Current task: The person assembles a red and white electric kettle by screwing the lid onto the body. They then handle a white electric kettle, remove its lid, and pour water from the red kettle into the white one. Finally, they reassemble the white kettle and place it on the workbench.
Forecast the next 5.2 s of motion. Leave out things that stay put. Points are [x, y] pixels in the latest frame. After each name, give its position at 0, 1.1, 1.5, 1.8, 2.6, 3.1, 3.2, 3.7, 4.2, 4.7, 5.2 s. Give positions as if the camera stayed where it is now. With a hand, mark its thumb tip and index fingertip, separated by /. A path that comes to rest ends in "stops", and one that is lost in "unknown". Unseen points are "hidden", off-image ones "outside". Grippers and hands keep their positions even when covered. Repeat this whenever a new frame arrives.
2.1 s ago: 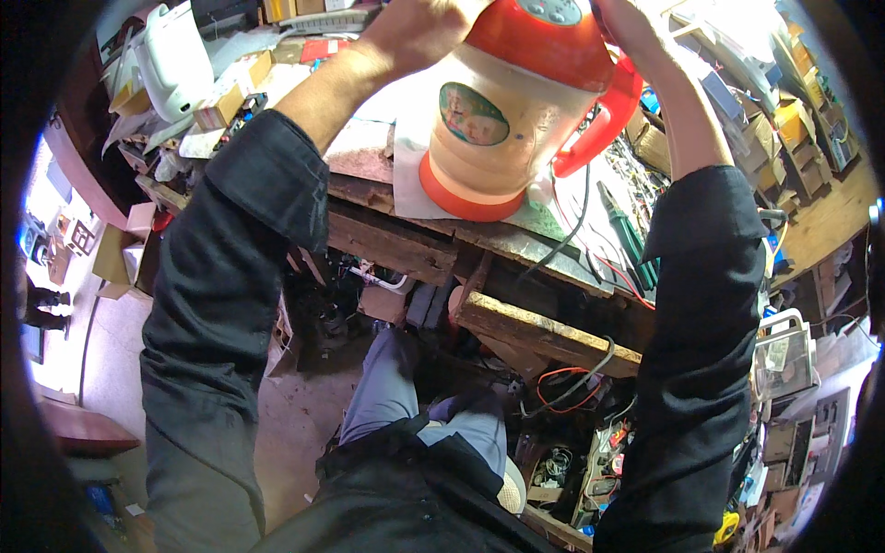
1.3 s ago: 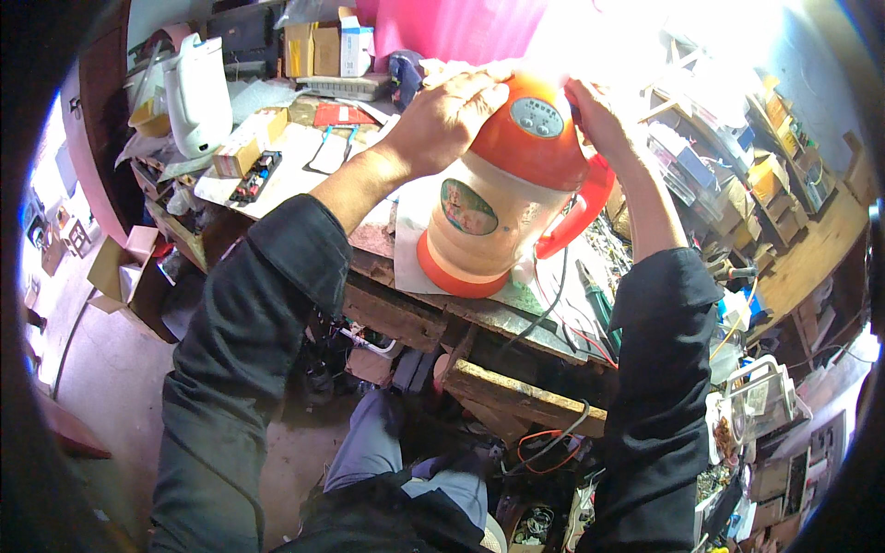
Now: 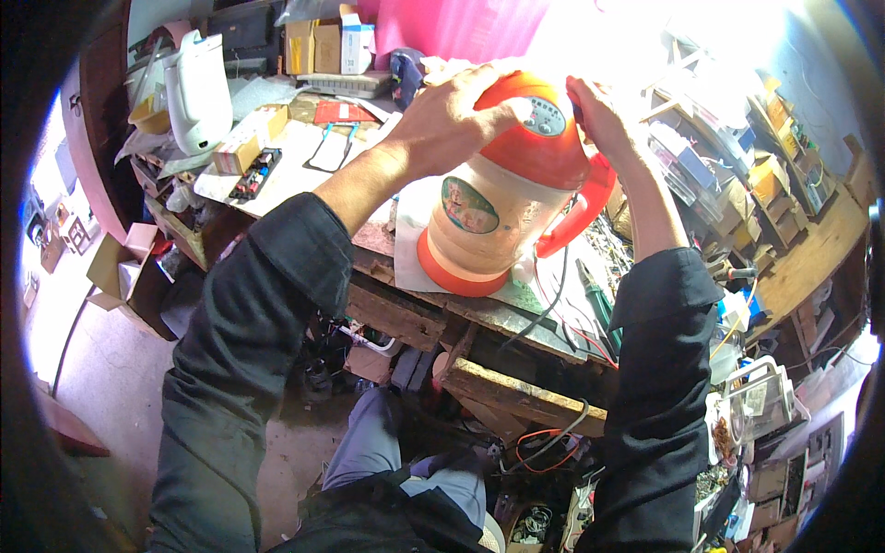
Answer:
left hand: [524, 107]/[511, 69] [498, 101]/[510, 65] [502, 102]/[511, 65] [500, 99]/[510, 67] [524, 113]/[506, 67] [527, 117]/[512, 67] [523, 118]/[510, 68] [522, 116]/[506, 66] [523, 115]/[506, 67] [523, 110]/[506, 66] [531, 128]/[505, 67]

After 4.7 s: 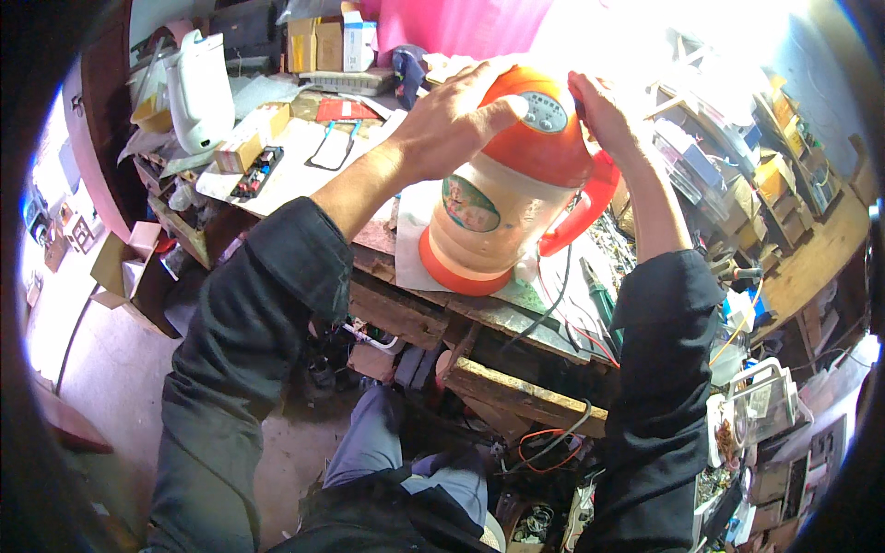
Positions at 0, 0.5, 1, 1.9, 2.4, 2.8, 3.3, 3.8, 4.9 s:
left hand: [525, 107]/[508, 62] [533, 125]/[507, 63] [539, 122]/[508, 65] [518, 101]/[509, 64] [511, 101]/[514, 62] [511, 102]/[511, 63] [513, 103]/[513, 62] [517, 108]/[514, 62] [523, 108]/[506, 65]

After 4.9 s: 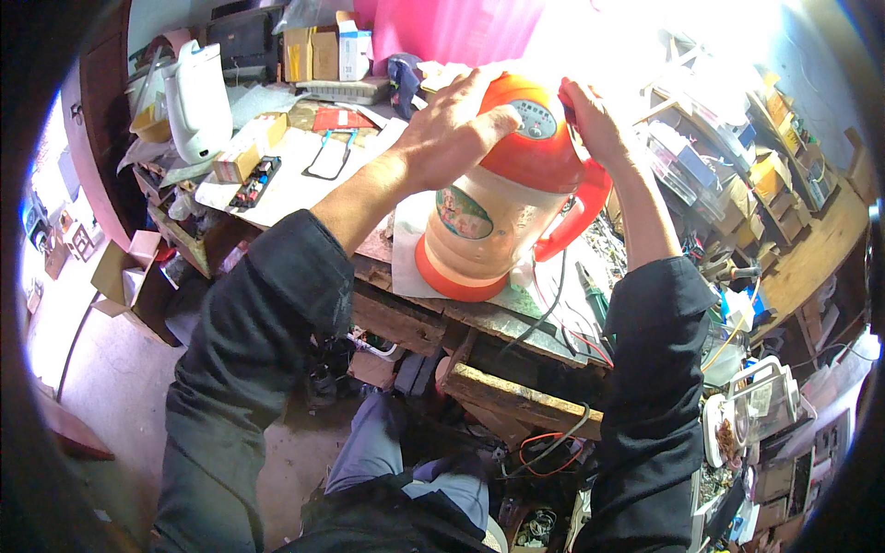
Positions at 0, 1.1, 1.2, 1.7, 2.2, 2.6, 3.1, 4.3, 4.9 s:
left hand: [516, 115]/[499, 73] [520, 121]/[507, 69] [522, 123]/[509, 69] [529, 129]/[505, 70] [517, 119]/[505, 73] stops

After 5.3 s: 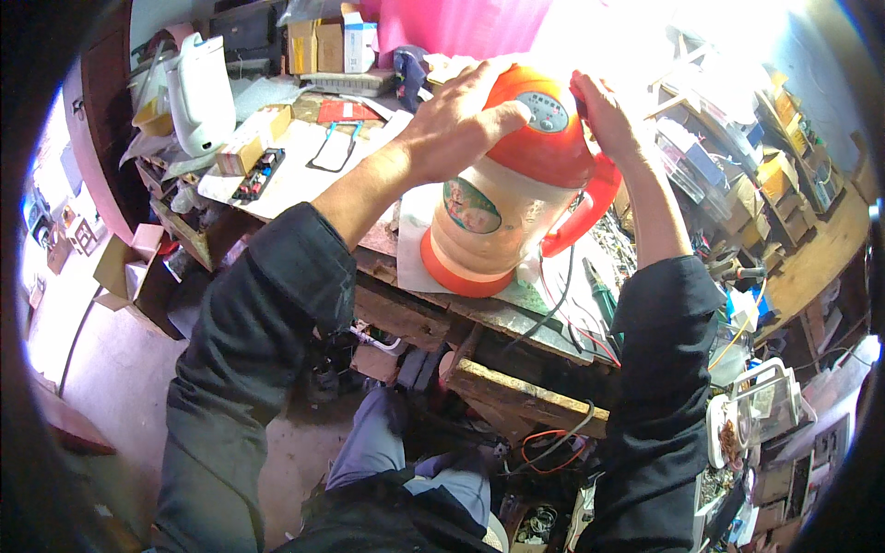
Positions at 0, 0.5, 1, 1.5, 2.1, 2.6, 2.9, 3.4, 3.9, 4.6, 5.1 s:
left hand: [526, 110]/[509, 64] [523, 110]/[509, 62] [521, 111]/[506, 61] [522, 112]/[508, 63] [519, 113]/[506, 62] [520, 114]/[508, 63] [522, 112]/[509, 63] [523, 113]/[508, 63] [523, 110]/[511, 63] [536, 120]/[509, 61] [506, 95]/[504, 64]

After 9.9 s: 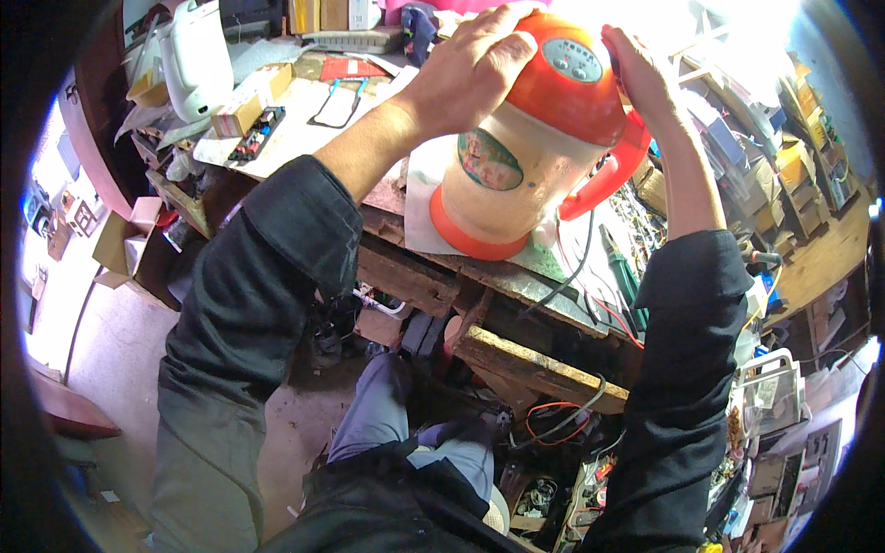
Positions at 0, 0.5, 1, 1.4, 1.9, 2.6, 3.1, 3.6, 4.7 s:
right hand: [605, 27]/[595, 42] [609, 30]/[598, 45] [605, 27]/[602, 58] [607, 28]/[606, 57] [609, 26]/[607, 57] [606, 24]/[604, 54] [608, 24]/[607, 55] [609, 23]/[602, 49] [611, 23]/[610, 52]

